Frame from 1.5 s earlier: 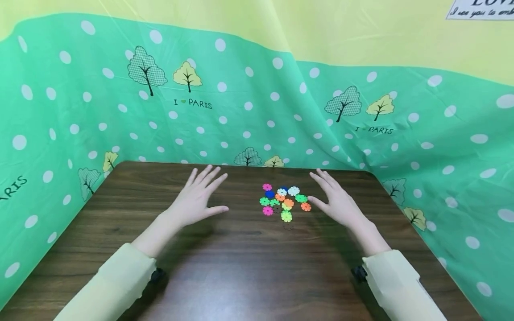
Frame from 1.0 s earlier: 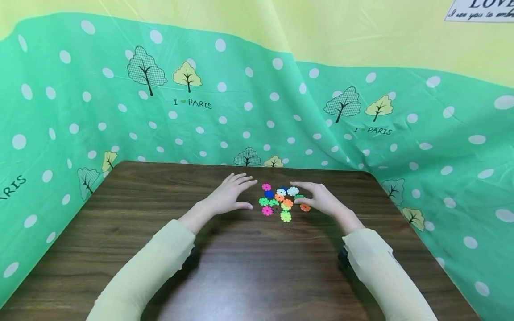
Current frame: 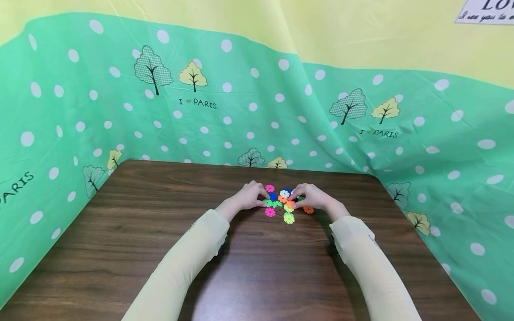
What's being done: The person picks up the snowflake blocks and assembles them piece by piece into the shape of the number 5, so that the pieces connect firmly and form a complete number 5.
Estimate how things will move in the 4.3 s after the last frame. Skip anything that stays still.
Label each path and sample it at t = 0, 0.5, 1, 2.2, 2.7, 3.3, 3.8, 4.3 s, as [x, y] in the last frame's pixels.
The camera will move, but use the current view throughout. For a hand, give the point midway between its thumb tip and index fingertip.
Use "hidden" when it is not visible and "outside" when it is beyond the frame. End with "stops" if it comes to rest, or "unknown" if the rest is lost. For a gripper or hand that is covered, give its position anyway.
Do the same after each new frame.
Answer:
green snowflake block: [267, 203] [264, 207] [259, 201] [250, 196] [242, 207] [241, 208] [243, 208] [253, 227]
orange snowflake block: [291, 204] [291, 205] [288, 198] [264, 195] [256, 205] [254, 206] [256, 207] [249, 219]
left hand: [276, 203] [273, 207] [265, 201] [257, 198] [250, 207] [249, 209] [253, 208] [260, 225]
right hand: [299, 205] [301, 205] [300, 199] [277, 199] [267, 209] [265, 208] [267, 209] [253, 214]

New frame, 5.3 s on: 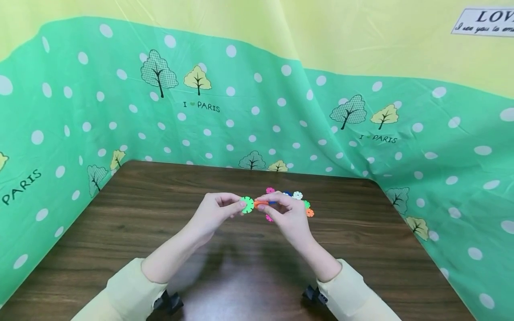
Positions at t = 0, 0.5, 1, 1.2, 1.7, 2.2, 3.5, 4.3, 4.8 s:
green snowflake block: [247, 205] [247, 204] [248, 204] [249, 204] [249, 203] [251, 205] [238, 208] [225, 204] [225, 203]
orange snowflake block: [261, 203] [261, 203] [262, 203] [262, 203] [260, 202] [260, 204] [252, 209] [238, 206] [238, 206]
right hand: [265, 206] [268, 205] [269, 205] [268, 206] [268, 204] [268, 206] [270, 211] [294, 219] [295, 223]

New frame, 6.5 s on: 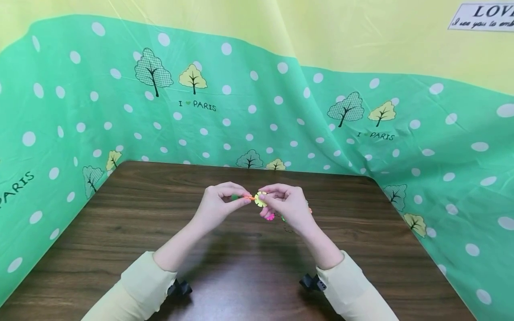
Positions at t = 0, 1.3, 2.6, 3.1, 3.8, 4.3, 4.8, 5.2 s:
green snowflake block: [234, 197] [224, 198] [218, 201] [218, 196] [221, 196] [226, 195] [227, 198] [228, 201]
orange snowflake block: [249, 198] [237, 197] [231, 201] [231, 196] [235, 195] [240, 193] [242, 195] [241, 198]
yellow snowflake block: [260, 199] [247, 197] [242, 202] [242, 196] [246, 196] [251, 195] [252, 199] [251, 201]
brown snowflake block: hidden [289, 227] [289, 226] [288, 213] [280, 194] [267, 194] [262, 196] [260, 197]
left hand: [258, 200] [246, 200] [241, 204] [242, 199] [244, 197] [249, 195] [255, 199] [257, 204]
right hand: [266, 196] [281, 198] [296, 228] [297, 215] [290, 195] [277, 194] [270, 200] [269, 203]

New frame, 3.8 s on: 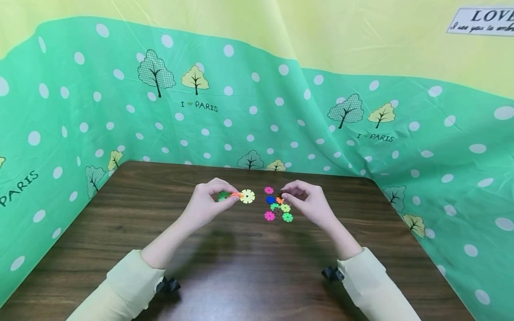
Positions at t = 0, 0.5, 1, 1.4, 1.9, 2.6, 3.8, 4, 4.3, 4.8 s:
green snowflake block: [223, 196] [228, 196] [229, 198] [230, 201] [230, 203] [234, 211] hidden hidden hidden hidden
orange snowflake block: [237, 195] [242, 194] [243, 196] [243, 198] [242, 198] [244, 206] hidden hidden hidden hidden
yellow snowflake block: [247, 196] [253, 196] [254, 199] [253, 202] [252, 201] [253, 200] [247, 209] [244, 207] [238, 210] [235, 213]
brown snowflake block: [281, 195] [268, 195] [263, 197] [262, 198] [261, 197] [263, 195] [257, 200] [253, 200] [247, 203] [245, 208]
left hand: [246, 197] [251, 196] [256, 200] [259, 205] [259, 204] [256, 197] [261, 201] [258, 202] [252, 204] [251, 208]
right hand: [291, 195] [279, 195] [272, 200] [270, 204] [270, 202] [274, 195] [271, 201] [277, 201] [282, 210] [275, 216]

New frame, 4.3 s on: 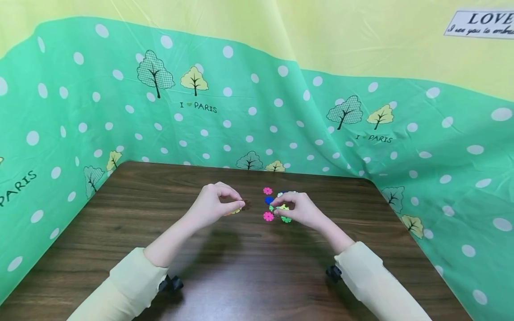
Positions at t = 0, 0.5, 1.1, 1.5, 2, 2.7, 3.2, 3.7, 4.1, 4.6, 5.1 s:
green snowflake block: hidden hidden hidden hidden hidden hidden hidden [228, 197] [247, 213] hidden hidden
yellow snowflake block: [237, 211] [234, 214] [233, 213] [232, 210] [235, 205] [239, 204] [240, 200] [241, 195] [250, 227] [249, 226] [242, 223]
brown snowflake block: [247, 204] [245, 209] [243, 209] [243, 206] [247, 205] [252, 206] [254, 205] [252, 224] [251, 238] [252, 237] [247, 236]
pink snowflake block: [268, 216] [269, 217] [271, 216] [271, 209] [271, 202] [262, 208] [262, 208] [259, 201] [261, 203] [272, 204] [276, 208]
left hand: [251, 205] [250, 210] [248, 210] [248, 207] [253, 207] [258, 207] [260, 208] [256, 194] [246, 211] [263, 233] [256, 233]
right hand: [281, 211] [274, 217] [278, 215] [279, 208] [279, 198] [271, 205] [270, 204] [270, 199] [270, 200] [281, 201] [285, 205]

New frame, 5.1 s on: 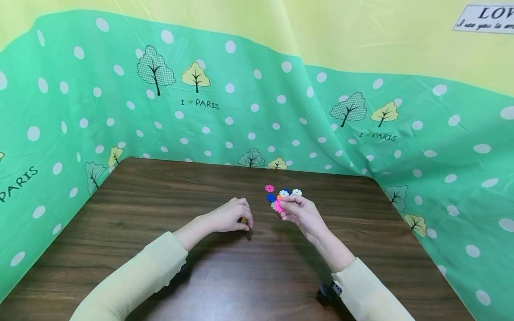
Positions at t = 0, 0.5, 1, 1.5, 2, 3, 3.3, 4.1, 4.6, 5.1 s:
green snowflake block: hidden hidden hidden hidden hidden hidden [246, 164] [260, 162] [248, 158] [233, 154]
orange snowflake block: hidden hidden hidden [238, 208] [238, 207] [248, 180] [251, 172] [259, 171] [247, 168] [234, 164]
yellow snowflake block: [244, 221] [242, 204] [244, 204] [243, 205] [244, 205] [250, 190] [256, 181] [257, 181] [246, 177] [234, 174]
brown snowflake block: [249, 234] [253, 208] [257, 205] [257, 206] [257, 206] [255, 199] [260, 191] [257, 192] [246, 186] [235, 183]
pink snowflake block: [279, 206] [276, 204] [269, 205] [268, 207] [267, 207] [260, 206] [263, 200] [257, 202] [245, 196] [236, 193]
left hand: [258, 231] [258, 208] [260, 204] [261, 207] [263, 207] [259, 198] [254, 197] [261, 201] [249, 196] [239, 194]
right hand: [288, 203] [284, 200] [277, 203] [277, 205] [275, 204] [272, 205] [275, 200] [268, 203] [279, 202] [293, 207]

